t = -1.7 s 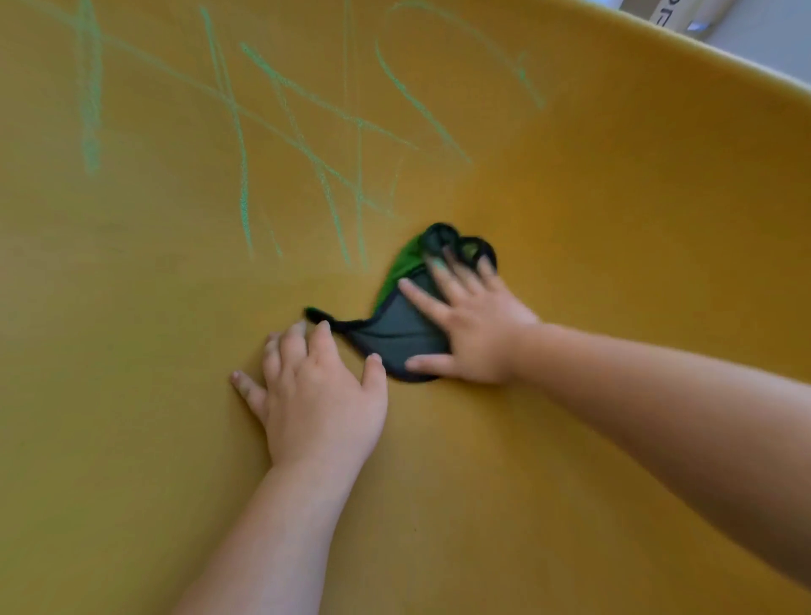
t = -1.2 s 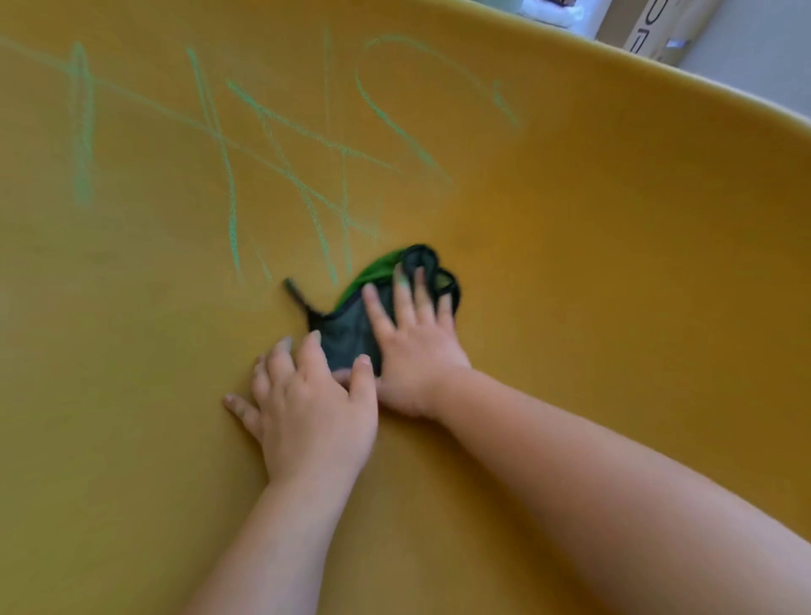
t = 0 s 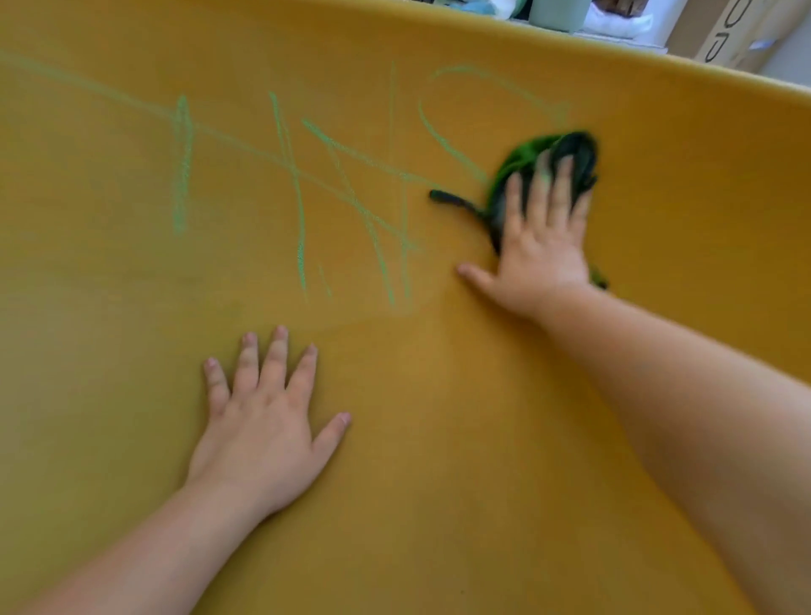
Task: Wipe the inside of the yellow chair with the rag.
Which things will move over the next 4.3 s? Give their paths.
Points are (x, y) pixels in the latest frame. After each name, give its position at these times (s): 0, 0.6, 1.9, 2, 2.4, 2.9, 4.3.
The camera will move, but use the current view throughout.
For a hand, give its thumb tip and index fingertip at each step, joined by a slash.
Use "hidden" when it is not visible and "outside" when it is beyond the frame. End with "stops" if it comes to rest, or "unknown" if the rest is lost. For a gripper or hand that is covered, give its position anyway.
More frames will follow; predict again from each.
green and dark gray rag: (535, 190) (490, 191) (495, 151) (416, 222) (507, 168) (392, 301) (388, 267)
left hand: (350, 403)/(308, 335) (349, 405)/(297, 335) (351, 399)/(288, 326) (349, 409)/(289, 344) (351, 403)/(284, 331) (350, 409)/(280, 330) (356, 402)/(256, 313)
right hand: (454, 262)/(517, 177) (453, 233)/(496, 173) (457, 177)/(508, 113) (391, 244)/(421, 177) (467, 219)/(510, 110) (380, 330)/(393, 249) (377, 311)/(374, 227)

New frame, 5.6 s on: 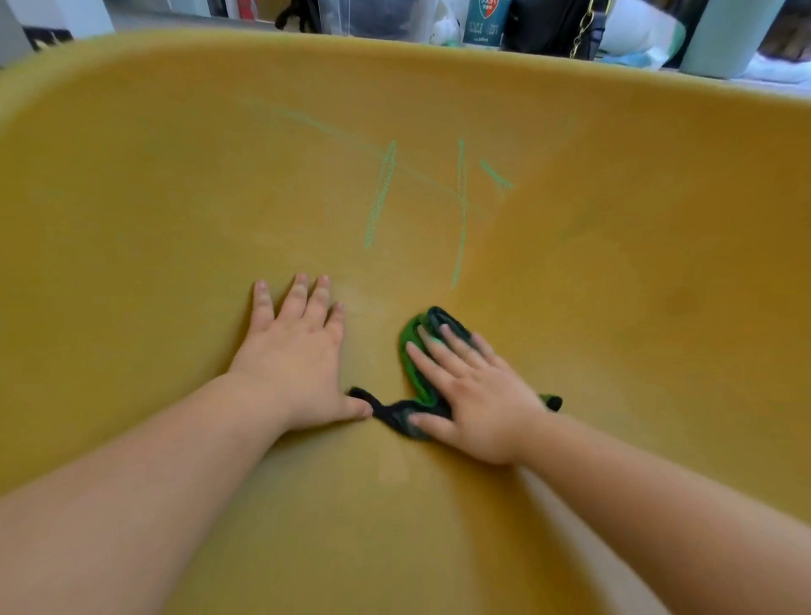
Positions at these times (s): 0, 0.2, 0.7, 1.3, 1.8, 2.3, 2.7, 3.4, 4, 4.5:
green and dark gray rag: (433, 374) (564, 301) (420, 476) (369, 331) (422, 213) (513, 143) (427, 252) (486, 290) (410, 362) (414, 362)
left hand: (381, 400)/(339, 294) (373, 406)/(337, 303) (351, 352)/(338, 307) (350, 368)/(305, 274) (372, 366)/(307, 253) (373, 366)/(316, 256) (369, 363)/(313, 260) (377, 364)/(320, 268) (362, 353)/(323, 261) (225, 213)/(172, 71)
right hand: (407, 410)/(415, 332) (517, 337)/(561, 254) (413, 520)/(402, 420) (338, 379)/(351, 306) (381, 261)/(419, 184) (445, 183)/(518, 98) (409, 294)/(407, 220) (467, 330)/(470, 256) (372, 393)/(393, 328) (369, 390)/(393, 326)

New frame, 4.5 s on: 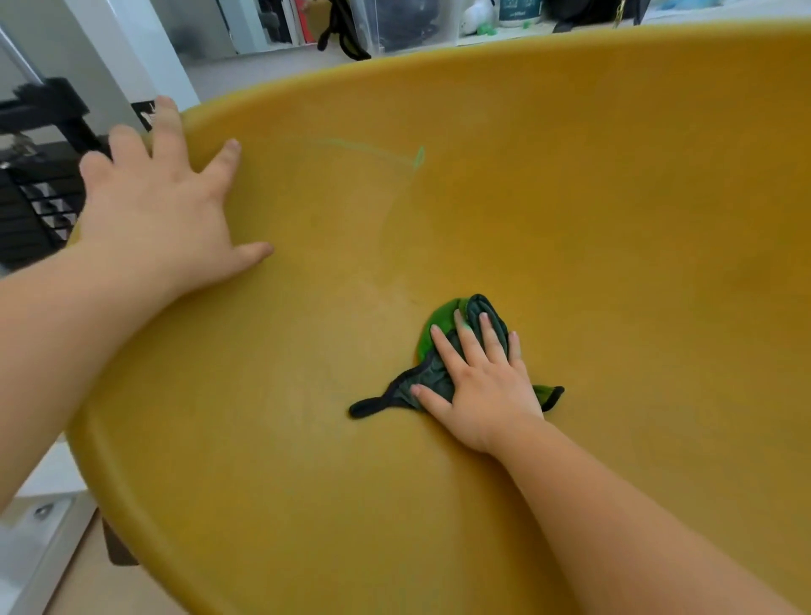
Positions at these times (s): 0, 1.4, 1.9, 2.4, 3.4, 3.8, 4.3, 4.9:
green and dark gray rag: (454, 355) (412, 384) (212, 208) (260, 226) (469, 158) (239, 253) (302, 352) (467, 369)
left hand: (278, 240)/(228, 130) (167, 295)/(79, 122) (143, 294)/(134, 136) (130, 293)/(133, 135) (141, 313)/(137, 132) (113, 275)/(130, 130) (134, 283)/(118, 139) (113, 232)/(79, 130)
right hand: (412, 381)/(434, 321) (378, 403)/(415, 327) (174, 267)/(179, 179) (216, 276)/(246, 200) (416, 151)/(506, 112) (228, 311)/(222, 229) (260, 387)/(283, 318) (422, 394)/(450, 343)

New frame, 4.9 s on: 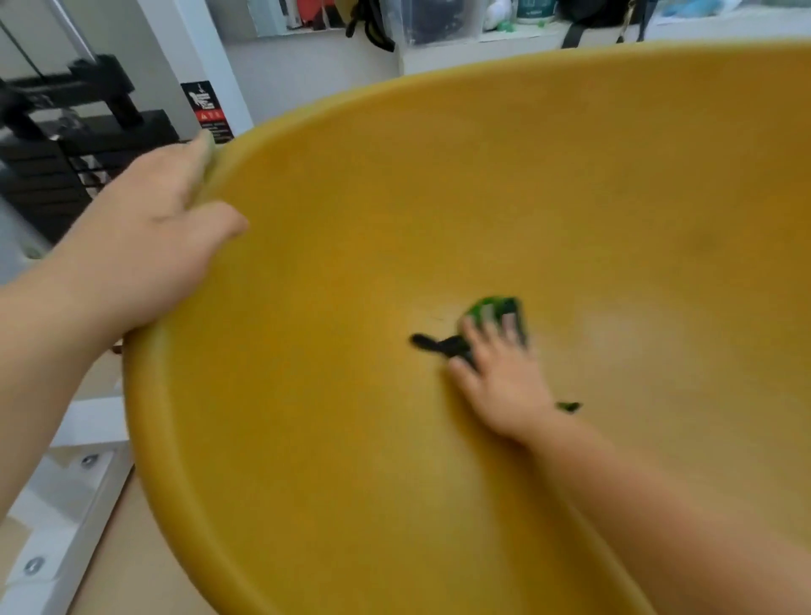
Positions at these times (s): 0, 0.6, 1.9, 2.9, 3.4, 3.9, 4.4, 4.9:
green and dark gray rag: (488, 330) outside (179, 294) (434, 113) (449, 72) (466, 69) (682, 51) outside
left hand: (236, 201)/(204, 117) (76, 225)/(161, 235) (59, 230)/(126, 264) (200, 245)/(167, 252) (374, 70)/(331, 57) (366, 143)/(313, 82) (603, 88)/(566, 15) outside
right hand: (452, 348)/(471, 309) outside/(123, 591) (157, 272)/(199, 276) (426, 48)/(442, 94) (421, 65)/(417, 68) (412, 65)/(407, 68) (656, 64)/(644, 41) outside

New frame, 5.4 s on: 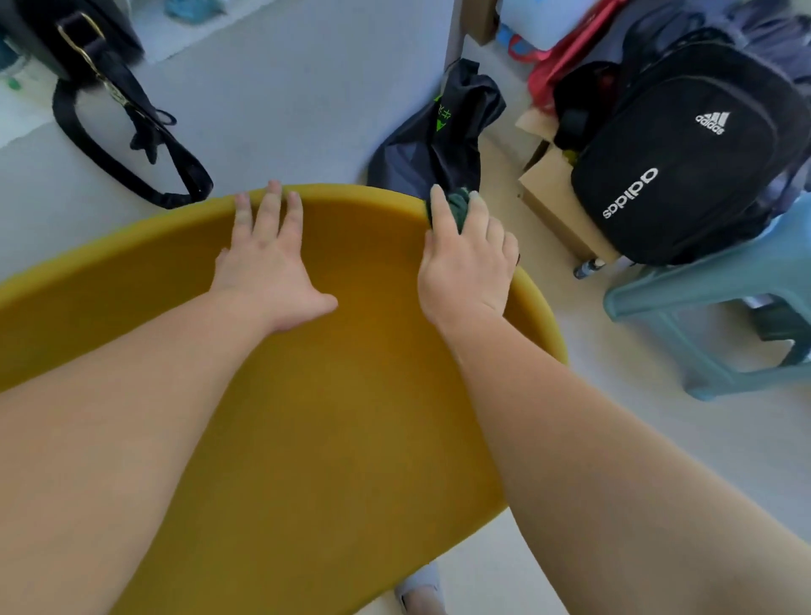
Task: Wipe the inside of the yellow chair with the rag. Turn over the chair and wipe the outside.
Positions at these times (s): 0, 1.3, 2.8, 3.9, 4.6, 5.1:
green and dark gray rag: (456, 211) (308, 199) (54, 439) outside (332, 497) (275, 486)
yellow plastic chair: (317, 406) (317, 406) (374, 386) (452, 445) (231, 368) (193, 381)
left hand: (335, 293)/(292, 186) (50, 386)/outside outside outside/(181, 612) outside outside
right hand: (435, 231)/(441, 188) (259, 260)/(270, 181) outside/(27, 458) outside outside/(306, 533) outside/(277, 530)

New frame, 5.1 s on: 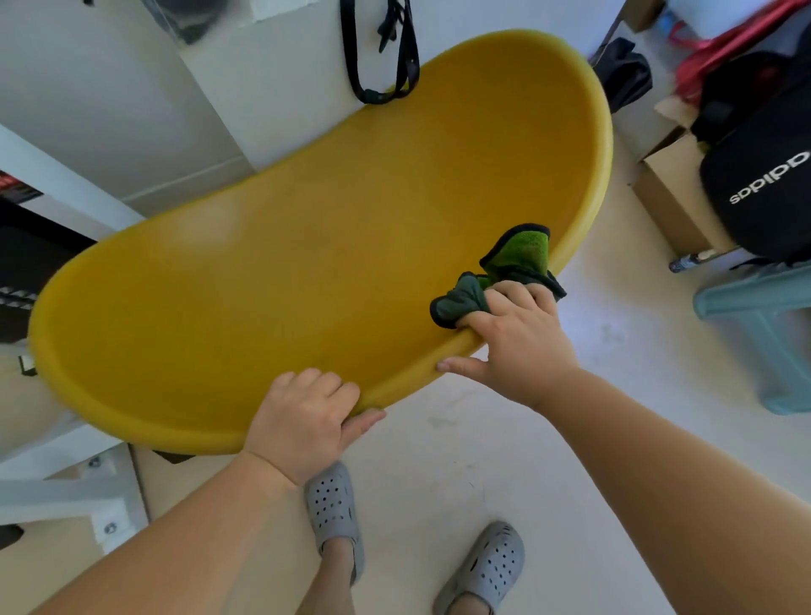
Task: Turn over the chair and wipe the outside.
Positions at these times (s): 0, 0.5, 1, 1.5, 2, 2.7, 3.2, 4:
green and dark gray rag: (497, 276) (519, 267) (512, 268) (533, 310) (532, 305) (775, 225) (630, 236) (617, 226)
yellow plastic chair: (336, 260) (328, 244) (354, 253) (350, 267) (385, 251) (308, 274) stops
left hand: (377, 406)/(337, 406) (393, 383)/(355, 350) (475, 338)/(446, 326) (489, 391)/(461, 376) (482, 372)/(456, 358) (702, 236)/(653, 213) (687, 178)/(667, 131) (686, 164)/(659, 158)
right hand: (436, 356)/(465, 330) (483, 309)/(482, 294) (501, 317)/(509, 285) (529, 369)/(536, 327) (529, 361)/(556, 327) (761, 237)/(758, 255) (646, 228)/(642, 210) (641, 202)/(630, 199)

